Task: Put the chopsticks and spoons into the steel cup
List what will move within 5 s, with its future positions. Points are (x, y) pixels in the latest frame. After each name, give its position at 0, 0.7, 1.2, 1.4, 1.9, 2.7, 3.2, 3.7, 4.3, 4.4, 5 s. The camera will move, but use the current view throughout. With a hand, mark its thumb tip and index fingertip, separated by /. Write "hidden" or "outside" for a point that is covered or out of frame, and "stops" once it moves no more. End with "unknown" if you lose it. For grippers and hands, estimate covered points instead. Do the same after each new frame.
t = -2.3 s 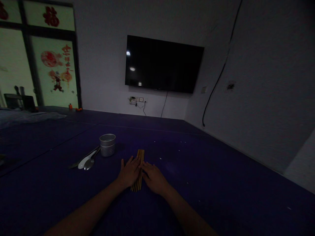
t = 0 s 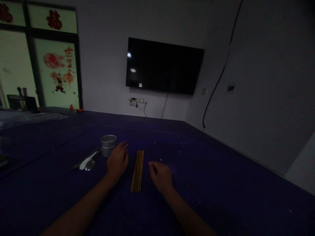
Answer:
steel cup: (108, 145) (110, 142) (138, 147) (151, 157) (175, 152) (174, 157) stops
steel spoon with wide bowl: (93, 161) (93, 161) (93, 161) (93, 161) (93, 161) (93, 161) (93, 161) (93, 161) (105, 154) (107, 153) (118, 146)
left hand: (126, 151)/(128, 145) (111, 149)/(113, 140) (135, 159)/(139, 153) (145, 172)/(151, 165) (145, 170)/(148, 164) (144, 176)/(147, 169) (141, 176)/(147, 168) (142, 171)/(146, 166) (101, 154)/(101, 154) (101, 154)/(101, 154) (113, 152)/(119, 149)
right hand: (149, 163)/(147, 168) (147, 166)/(148, 175) (146, 167)/(152, 150) (147, 166)/(161, 148) (167, 157)/(182, 149) (166, 155)/(191, 149) (151, 166)/(146, 163) (146, 173)/(142, 171) stops

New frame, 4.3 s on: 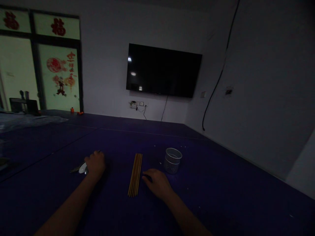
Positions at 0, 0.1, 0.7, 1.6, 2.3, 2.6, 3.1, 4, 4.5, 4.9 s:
steel spoon with wide bowl: (105, 157) (106, 156) (117, 149) (146, 160) (146, 173) (146, 173) (146, 172) stops
left hand: (100, 157)/(100, 158) (100, 157)/(101, 158) (113, 155)/(118, 152) (139, 164)/(141, 164) (141, 173)/(145, 170) stops
right hand: (143, 177)/(141, 174) (143, 177)/(140, 174) (143, 177)/(140, 173) (144, 169)/(143, 177) (148, 173)/(148, 179) (148, 174)/(147, 178) (144, 179)/(144, 172) (143, 179)/(141, 172) stops

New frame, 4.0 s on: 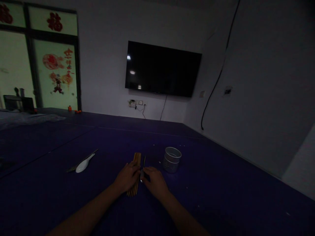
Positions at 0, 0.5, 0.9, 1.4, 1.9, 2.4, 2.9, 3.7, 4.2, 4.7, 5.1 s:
white ceramic soup spoon: (84, 165) (84, 165) (84, 165) (84, 165) (84, 165) (92, 156) (114, 149) (149, 161) (148, 167) (148, 166) (152, 166)
left hand: (140, 172)/(143, 169) (138, 171)/(142, 168) (138, 171)/(142, 169) (137, 167)/(140, 167) (97, 156)/(96, 155) (89, 158)/(88, 159) (111, 154)/(113, 152) (140, 174)/(149, 160) (144, 178)/(148, 161) (143, 177)/(148, 163) (145, 179)/(149, 165)
right hand: (142, 178)/(140, 171) (142, 178)/(140, 171) (142, 178)/(140, 172) (143, 177)/(141, 171) (143, 176)/(141, 170) (141, 176)/(140, 170) (143, 175)/(141, 167) (146, 166)/(143, 171) (149, 163)/(144, 166) (142, 175)/(145, 158) (147, 172)/(151, 161)

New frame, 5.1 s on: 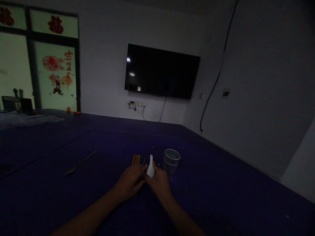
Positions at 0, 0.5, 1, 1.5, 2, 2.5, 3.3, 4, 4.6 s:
steel spoon with wide bowl: (144, 163) (144, 163) (144, 163) (144, 163) (144, 163) (142, 173) stops
left hand: (144, 181)/(148, 167) (144, 179)/(142, 171) (144, 176)/(143, 171) (144, 174)/(142, 175) (143, 175)/(142, 170) (140, 179)/(146, 172) (140, 182)/(144, 173) stops
right hand: (146, 174)/(149, 163) (149, 175)/(153, 164) (149, 177)/(152, 167) (151, 176)/(150, 168) (153, 178)/(146, 167) (155, 179)/(148, 166) (150, 178)/(146, 167) stops

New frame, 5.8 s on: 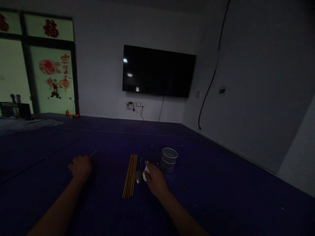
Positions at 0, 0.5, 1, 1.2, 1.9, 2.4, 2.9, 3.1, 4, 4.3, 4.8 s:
slender steel spoon: (101, 161) (130, 154) (129, 159) (137, 158) (154, 167) (154, 169) (154, 172) stops
right hand: (146, 172)/(144, 162) (140, 175)/(137, 165) (140, 177)/(135, 172) (144, 171)/(140, 168) (154, 168)/(151, 171) (156, 174)/(152, 176) (157, 175)/(153, 175) (157, 174)/(153, 175) (157, 175)/(152, 174) (157, 175)/(151, 175) (155, 175)/(152, 179)

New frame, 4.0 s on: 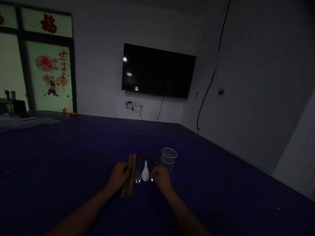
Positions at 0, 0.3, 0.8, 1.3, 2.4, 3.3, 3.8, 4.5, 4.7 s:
left hand: (129, 167)/(132, 168) (130, 166)/(132, 168) (130, 166)/(132, 168) (130, 166)/(133, 168) (127, 168)/(126, 170) (128, 170)/(126, 172) (126, 170)/(125, 173) (126, 170)/(124, 174) (126, 170)/(123, 174)
right hand: (156, 174)/(150, 174) (155, 175)/(150, 175) (153, 175)/(150, 179) (154, 175)/(150, 179) (145, 169)/(141, 170) (143, 171)/(139, 170) (143, 171)/(139, 172) stops

